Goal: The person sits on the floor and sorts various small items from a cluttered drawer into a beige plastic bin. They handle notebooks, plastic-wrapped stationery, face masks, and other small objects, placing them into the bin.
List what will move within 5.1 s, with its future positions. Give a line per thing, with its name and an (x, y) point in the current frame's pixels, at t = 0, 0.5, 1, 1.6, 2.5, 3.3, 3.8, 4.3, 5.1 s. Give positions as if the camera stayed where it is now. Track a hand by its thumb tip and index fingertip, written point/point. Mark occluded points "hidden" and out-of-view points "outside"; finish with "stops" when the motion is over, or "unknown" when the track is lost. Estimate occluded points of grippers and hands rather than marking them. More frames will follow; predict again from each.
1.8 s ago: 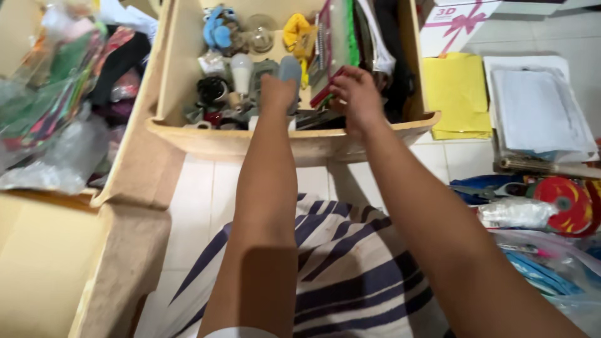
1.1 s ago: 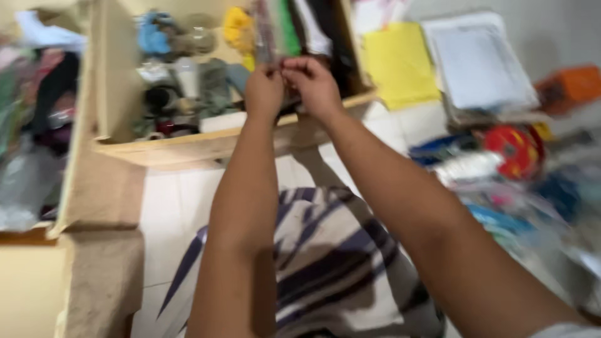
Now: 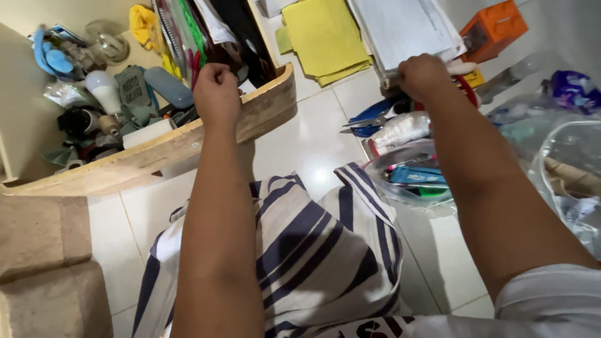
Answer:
round hairbrush with wooden handle: (427, 74) (424, 73) outside (154, 33) (162, 76) (177, 89) stops
orange brick-shaped box: (493, 31) (493, 31) (493, 31) (493, 31) (493, 31) (475, 29) (484, 34) outside (126, 53)
left hand: (227, 71)/(228, 69) (230, 75)/(230, 72) (261, 76)/(212, 35) (189, 68)/(187, 71) (180, 84)/(175, 80) (305, 53)/(299, 48) (315, 51)/(303, 55) (313, 56)/(298, 52) (130, 109)/(124, 106)
right hand: (404, 80)/(405, 76) (390, 78)/(394, 77) (217, 1)/outside (191, 55)/(195, 45) (185, 107)/(185, 102) (468, 27)/(483, 12) (466, 41)/(506, 16) outside (148, 76)/(136, 37)

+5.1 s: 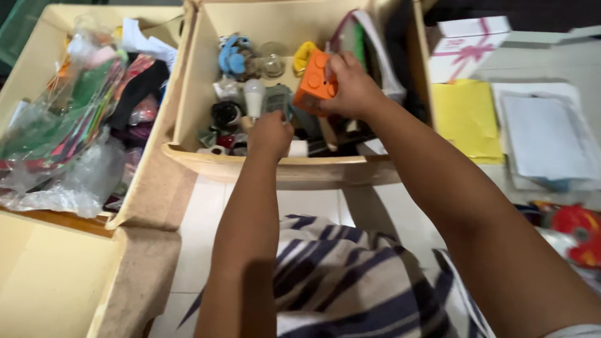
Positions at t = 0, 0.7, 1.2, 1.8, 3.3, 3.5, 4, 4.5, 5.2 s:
orange brick-shaped box: (317, 83) (292, 71) (296, 72) (298, 71) (298, 71) (298, 71) (298, 71) (298, 71) hidden
clear plastic tube: hidden hidden hidden hidden (324, 106) (298, 103) (292, 117) (292, 117) hidden
beige drawer with notebooks and small items: (300, 94) (300, 94) (300, 94) (300, 94) (300, 94) (300, 94) (316, 100) (324, 110) (319, 205)
left hand: (292, 125)/(287, 120) (292, 134)/(286, 130) (295, 133)/(286, 129) (407, 109)/(402, 107) (311, 117)/(292, 104) (315, 120)/(306, 108) (380, 155)/(373, 140) (372, 190)/(357, 159) (305, 272)/(273, 239)
right hand: (324, 106)/(335, 75) (301, 90)/(299, 67) (318, 83)/(303, 70) (495, 91)/(494, 81) (323, 116)/(337, 104) (322, 145)/(320, 133) (376, 180)/(374, 151) (398, 206)/(403, 166) (307, 275)/(301, 241)

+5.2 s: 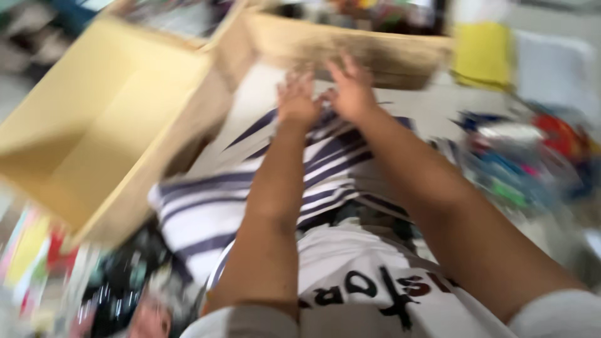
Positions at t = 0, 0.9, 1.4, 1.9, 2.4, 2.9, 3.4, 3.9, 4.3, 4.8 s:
beige drawer with notebooks and small items: (347, 33) (274, 45) stops
plain beige plastic bin: (103, 127) (103, 127) (126, 125) (136, 126) (139, 126) (130, 134) stops
left hand: (326, 95)/(309, 67) (166, 152)/(135, 141) (159, 174)/(154, 177) (156, 184)/(150, 186) (134, 180)/(138, 190) (73, 203)/(86, 200) (51, 273)/(55, 276) outside outside outside
right hand: (328, 93)/(330, 60) (179, 139)/(157, 114) (187, 138)/(177, 133) (197, 137)/(173, 119) (172, 128)/(192, 121) (117, 192)/(120, 188) (132, 210)/(138, 208) (103, 201)/(104, 200) (93, 227)/(83, 230) (103, 268)/(86, 273)

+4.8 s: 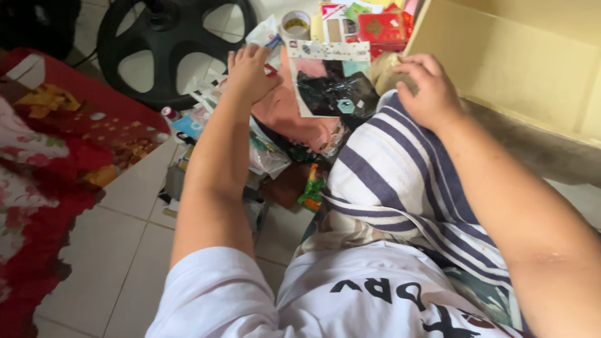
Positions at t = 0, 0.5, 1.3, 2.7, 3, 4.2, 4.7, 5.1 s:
black 'girl or boy' party packet: (327, 78) (327, 72) outside (504, 88) (511, 92) (542, 71) stops
pink banner with gold letter H: (285, 80) (285, 80) (285, 80) (285, 80) (285, 80) (285, 80) (305, 88) (306, 87)
pink cloth face mask: (291, 117) (291, 117) (291, 117) (291, 117) (291, 117) (291, 117) (291, 117) (307, 126)
left hand: (282, 82)/(268, 53) (318, 80)/(287, 54) outside (483, 99)/(476, 89) (490, 96)/(482, 87) (311, 62)/(309, 53) (302, 104)/(282, 79) (309, 109)/(292, 96)
right hand: (397, 85)/(395, 72) (404, 87)/(405, 78) (463, 15)/(465, 4) (528, 110)/(503, 100) (544, 112)/(524, 96) (375, 74)/(371, 50) (364, 109)/(361, 93) (363, 108)/(361, 94)

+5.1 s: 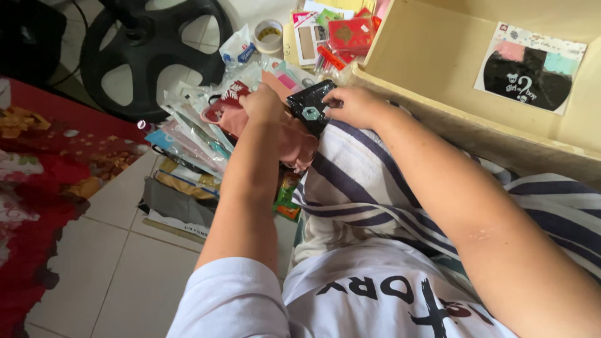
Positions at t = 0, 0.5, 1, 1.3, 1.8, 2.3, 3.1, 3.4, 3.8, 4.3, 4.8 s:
pink banner with gold letter H: (280, 94) (284, 94) (257, 35) (285, 37) (333, 33) outside (540, 53) (546, 30) (550, 44) (544, 64) (529, 70)
pink cloth face mask: (282, 133) (273, 129) (255, 90) (281, 91) (282, 94) (233, 114) stops
left hand: (283, 116)/(266, 103) (262, 91)/(255, 80) (228, 40)/(225, 22) (256, 41)/(249, 39) (261, 53)/(253, 62) (317, 11)/(320, 30) outside (556, 2)/(549, 6) (541, 90)/(544, 45) (514, 86)/(526, 56) (486, 97)/(487, 72)
right hand: (328, 116)/(327, 101) (331, 114)/(328, 97) (312, 81)/(320, 58) (323, 71)/(326, 55) (377, 50)/(373, 44) (484, 5)/outside outside/(597, 55) (587, 57)/(585, 52) (590, 66)/(586, 64) (590, 61)/outside (527, 116)/(520, 103)

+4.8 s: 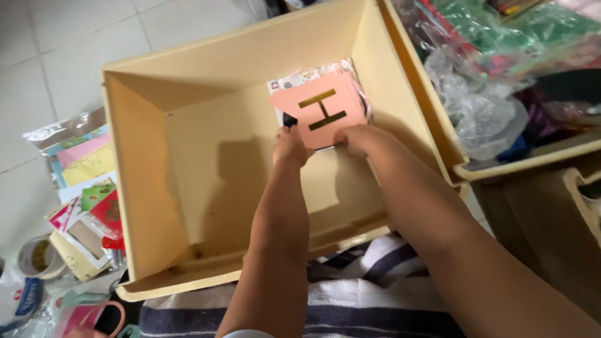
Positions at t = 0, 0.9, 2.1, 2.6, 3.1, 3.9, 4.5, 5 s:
pink banner with gold letter H: (321, 110) (324, 92) (338, 75) stops
pink cloth face mask: (89, 329) (89, 329) (94, 322) (87, 268) (106, 264) stops
red snowflake gift bag: outside outside outside outside outside (104, 288) (306, 133) (313, 135)
left hand: (309, 147)/(294, 123) (297, 118)/(290, 106) outside (2, 301)/outside outside (126, 179)/(116, 172) (293, 140)/(279, 123) (270, 148)/(267, 137)
right hand: (352, 147)/(339, 135) (337, 150)/(332, 127) outside outside outside (172, 218)/(170, 202) (335, 126)/(337, 113) (309, 154)/(319, 125)

